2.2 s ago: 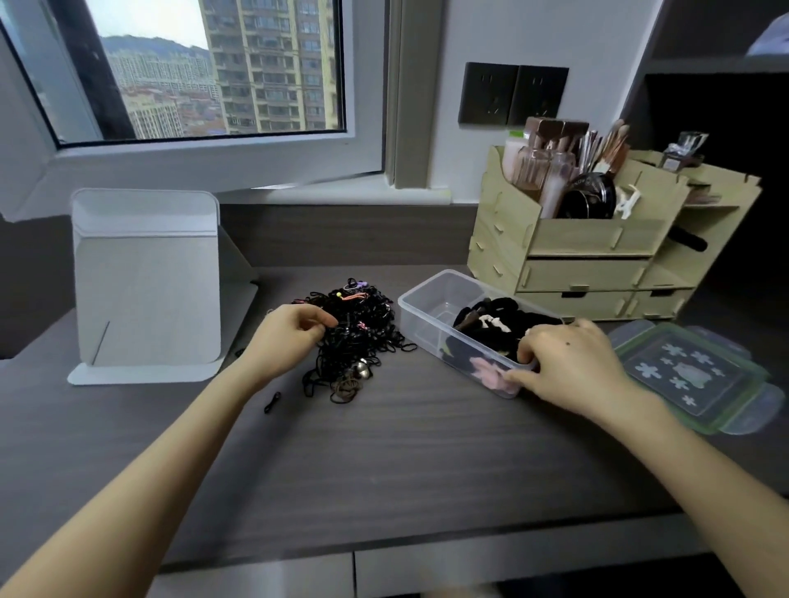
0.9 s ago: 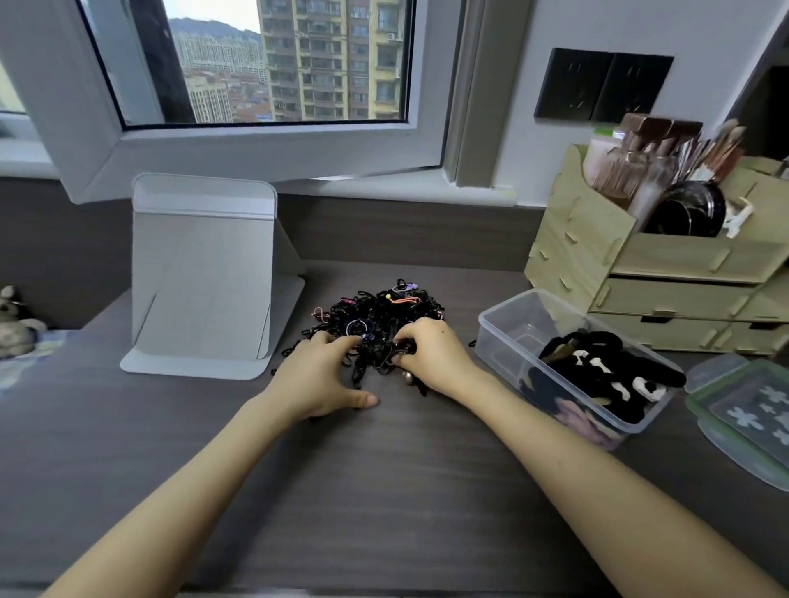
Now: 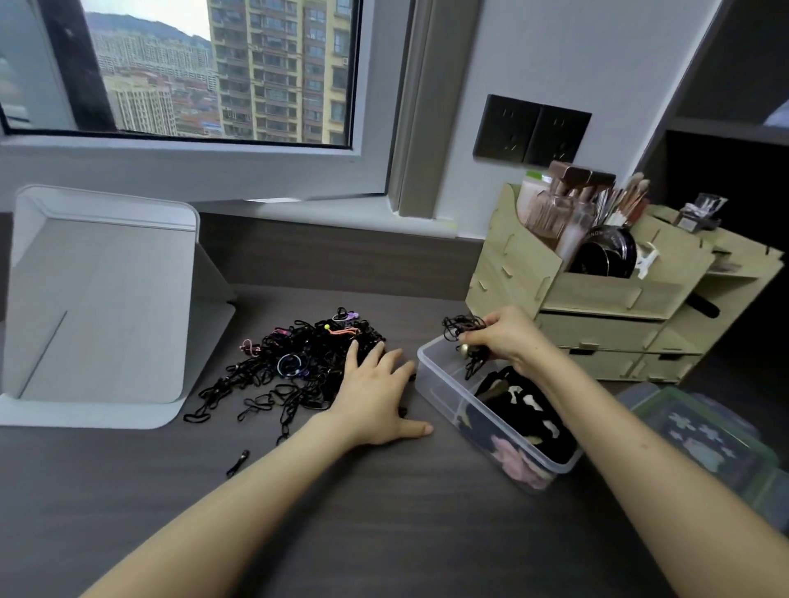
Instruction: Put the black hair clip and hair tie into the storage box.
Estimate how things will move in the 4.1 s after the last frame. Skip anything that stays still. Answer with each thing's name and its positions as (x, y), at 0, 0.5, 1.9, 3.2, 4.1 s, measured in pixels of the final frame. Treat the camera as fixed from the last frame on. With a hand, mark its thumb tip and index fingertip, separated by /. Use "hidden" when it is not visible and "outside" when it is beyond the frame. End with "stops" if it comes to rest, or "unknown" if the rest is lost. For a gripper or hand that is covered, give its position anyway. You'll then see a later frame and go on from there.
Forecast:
pile of small black hair ties: (302, 360) (300, 354) (311, 367) (333, 385) (305, 389)
bunch of black hair ties with pearl bead: (467, 342) (465, 372) (462, 372) hidden hidden
handful of black and orange hair ties: hidden hidden (321, 344) (457, 354) (457, 370)
left hand: (432, 427)/(415, 357) (411, 396)/(425, 377) (319, 397)/(293, 351) (348, 411)/(332, 347) (282, 466)/(291, 366)
right hand: (456, 342)/(471, 341) (440, 332)/(445, 324) (291, 362)/(313, 327) (468, 365)/(451, 363) (336, 460)/(359, 360)

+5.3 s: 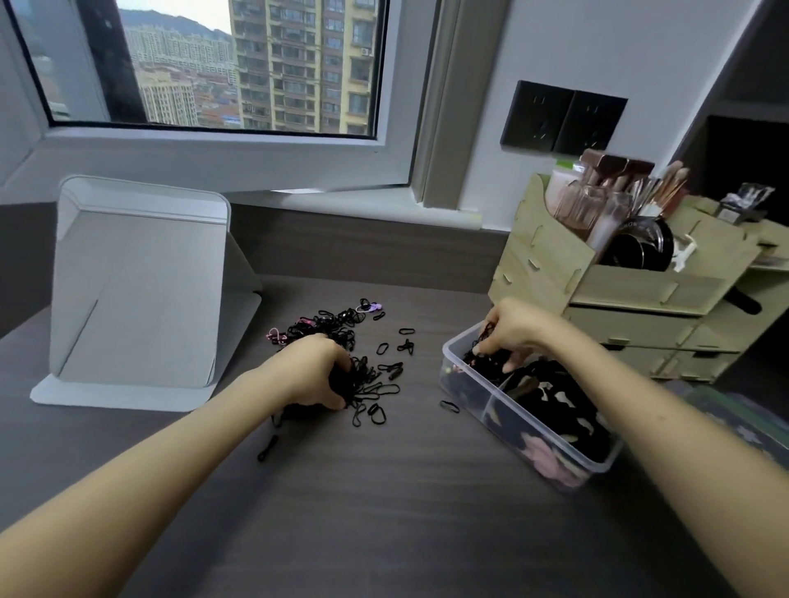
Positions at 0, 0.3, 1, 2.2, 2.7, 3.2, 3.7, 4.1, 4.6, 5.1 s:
clear plastic storage box: (530, 407) (530, 407) (530, 407) (530, 407) (530, 407) (530, 407) (530, 407) (530, 407) (490, 385) (455, 377)
pile of small black hair ties: (339, 370) (343, 371) (353, 378) (342, 375) (339, 389) (340, 422) (347, 426) (336, 429) (348, 447) (333, 448)
handful of black hair ties with white ring: (341, 377) (347, 368) (428, 310) (486, 359) stops
left hand: (347, 402)/(351, 363) (340, 374)/(345, 362) (442, 323)/(437, 316) (330, 312)/(323, 297) (335, 313)/(338, 316) (291, 378)/(301, 366) (298, 352)/(316, 358) (331, 326)/(353, 343) (364, 378)/(393, 416) (339, 406)/(313, 396)
right hand: (474, 352)/(481, 349) (487, 313)/(490, 319) (456, 426)/(403, 397) (381, 309)/(401, 303) (339, 329)/(332, 320) (389, 383)/(375, 381) (387, 347)/(371, 341) (365, 372)/(352, 359) (463, 414)/(467, 409) (335, 480)/(360, 387)

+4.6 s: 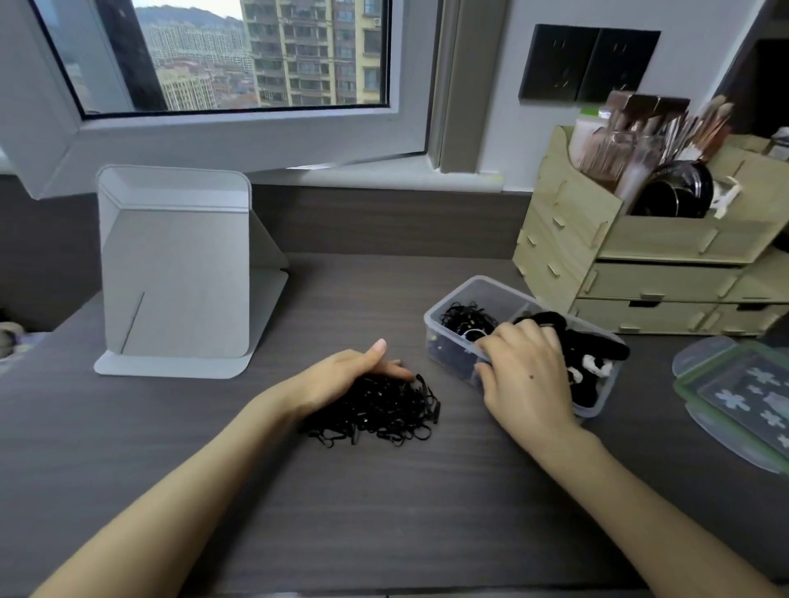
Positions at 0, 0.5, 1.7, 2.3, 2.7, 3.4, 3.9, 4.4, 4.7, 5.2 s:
clear plastic storage box: (512, 343) (475, 333) stops
pile of small black hair ties: (376, 407) (362, 408) (380, 403) (375, 407) (352, 399) (354, 417) stops
handful of black hair ties: hidden hidden hidden hidden (378, 392) (428, 276) (425, 312) (431, 297) (434, 301) (429, 305)
left hand: (388, 341)/(417, 377) (364, 367)/(340, 362) (394, 423)/(382, 347) (363, 442)/(366, 365) (348, 424)/(354, 364) (356, 413)/(356, 345) (408, 343)/(421, 305) (441, 310)/(447, 308) (450, 316)/(434, 332) (336, 328)/(350, 329)
right hand: (487, 374)/(490, 368) (364, 436)/(384, 351) (434, 311)/(429, 293) (404, 463)/(387, 351) (364, 404)/(354, 376) (434, 293)/(426, 289) (435, 325)/(408, 308) (435, 306)/(432, 306) (448, 291)/(440, 292) (387, 373)/(378, 350)

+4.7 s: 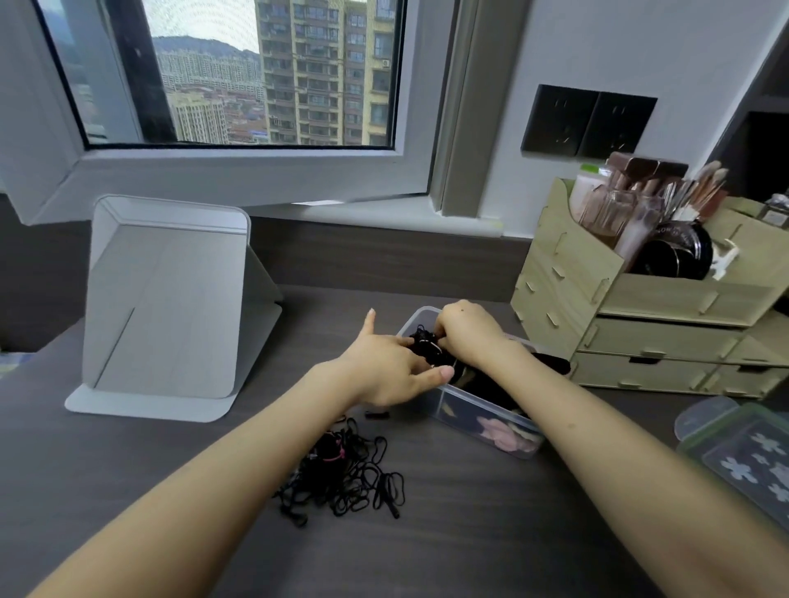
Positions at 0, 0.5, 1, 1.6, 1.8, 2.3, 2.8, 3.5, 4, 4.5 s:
pile of small black hair ties: (339, 472) (340, 472) (324, 475) (327, 466) (347, 472) (347, 472) (347, 472) (330, 461) (318, 464) (337, 465)
left hand: (447, 366)/(429, 379) (327, 374)/(341, 373) (262, 369)/(295, 357) (260, 370)/(293, 361) (274, 369)/(307, 365) (288, 365)/(328, 371) (294, 366)/(332, 371) (296, 513)/(325, 400) (303, 492)/(328, 415) (361, 496)/(345, 439)
right hand: (444, 336)/(437, 336) (378, 428)/(369, 399) (289, 509)/(302, 412) (309, 443)/(319, 446) (344, 360)/(339, 378) (428, 315)/(437, 325) (431, 324)/(422, 342) (300, 504)/(354, 437) (321, 455)/(316, 458) (441, 333)/(439, 339)

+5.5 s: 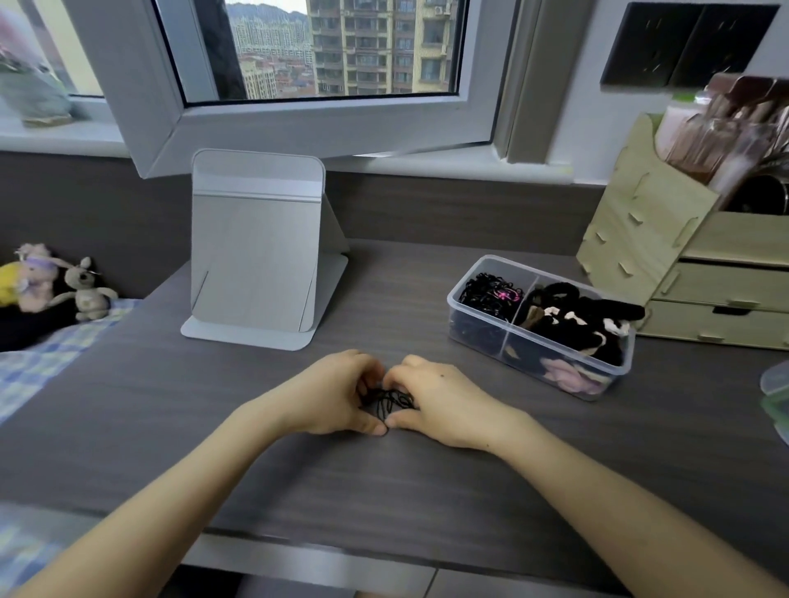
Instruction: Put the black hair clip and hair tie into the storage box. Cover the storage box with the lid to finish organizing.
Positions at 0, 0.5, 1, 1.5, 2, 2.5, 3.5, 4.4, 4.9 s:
clear plastic storage box: (540, 327) (540, 327) (540, 327) (540, 327) (540, 327) (540, 327) (495, 357) (486, 370) (486, 370)
green-rimmed lid with flower print: (777, 401) (777, 401) (777, 401) (777, 401) (777, 401) (777, 401) outside (656, 230) (520, 334)
pile of small black hair ties: (386, 401) (388, 399) (418, 333) (468, 287) (493, 299) (493, 299) (493, 299) (493, 299) hidden
left hand: (388, 427)/(389, 377) (385, 399)/(386, 386) (409, 330)/(412, 334) (467, 282)/(475, 270) (397, 412)/(388, 414) (500, 282)/(500, 287) (456, 313)/(452, 291) (562, 319)/(568, 299) (426, 273)/(416, 304)
right hand: (382, 416)/(381, 382) (403, 391)/(397, 399) (506, 277)/(497, 284) (517, 250)/(505, 269) (552, 327)/(539, 341) (697, 348)/(693, 349) (720, 462)/(753, 454) outside/(776, 231) (589, 315)/(582, 327)

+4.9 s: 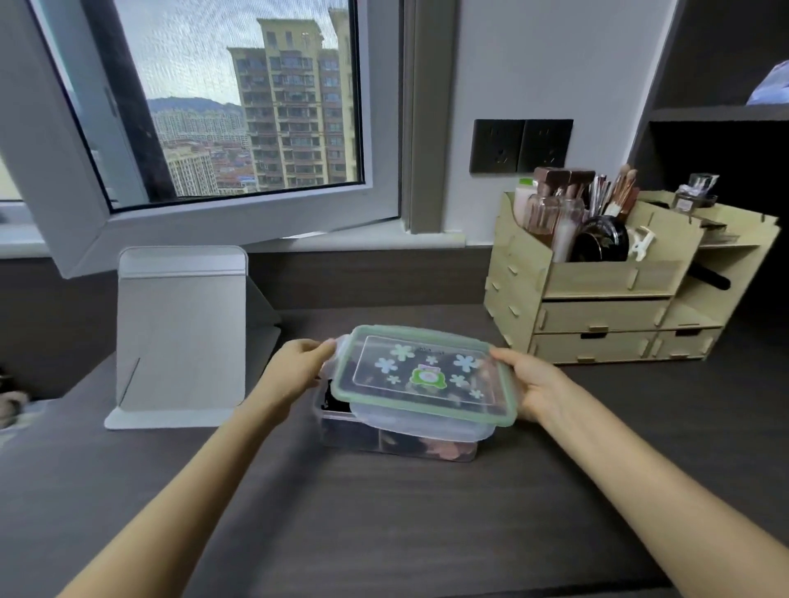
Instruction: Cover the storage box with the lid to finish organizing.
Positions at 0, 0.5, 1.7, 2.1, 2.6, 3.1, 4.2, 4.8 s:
clear plastic storage box: (397, 422) (397, 422) (393, 414) (394, 408) (392, 404) (398, 415) (421, 356) (437, 314)
green-rimmed lid with flower print: (424, 377) (397, 382) (395, 383) (395, 383) (395, 380) (394, 396) (421, 337) (437, 298)
left hand: (342, 336)/(338, 363) (316, 369)/(317, 378) (327, 357)/(308, 358) (322, 356)/(302, 391) (327, 358)/(305, 395) (358, 354)/(313, 390) (334, 320)/(327, 334) (348, 330)/(346, 334)
right hand: (483, 353)/(478, 364) (456, 353)/(469, 359) (446, 371)/(466, 352) (447, 369)/(491, 399) (448, 368)/(473, 416) (426, 351)/(470, 379) (419, 359)/(409, 394) (422, 306)/(411, 356)

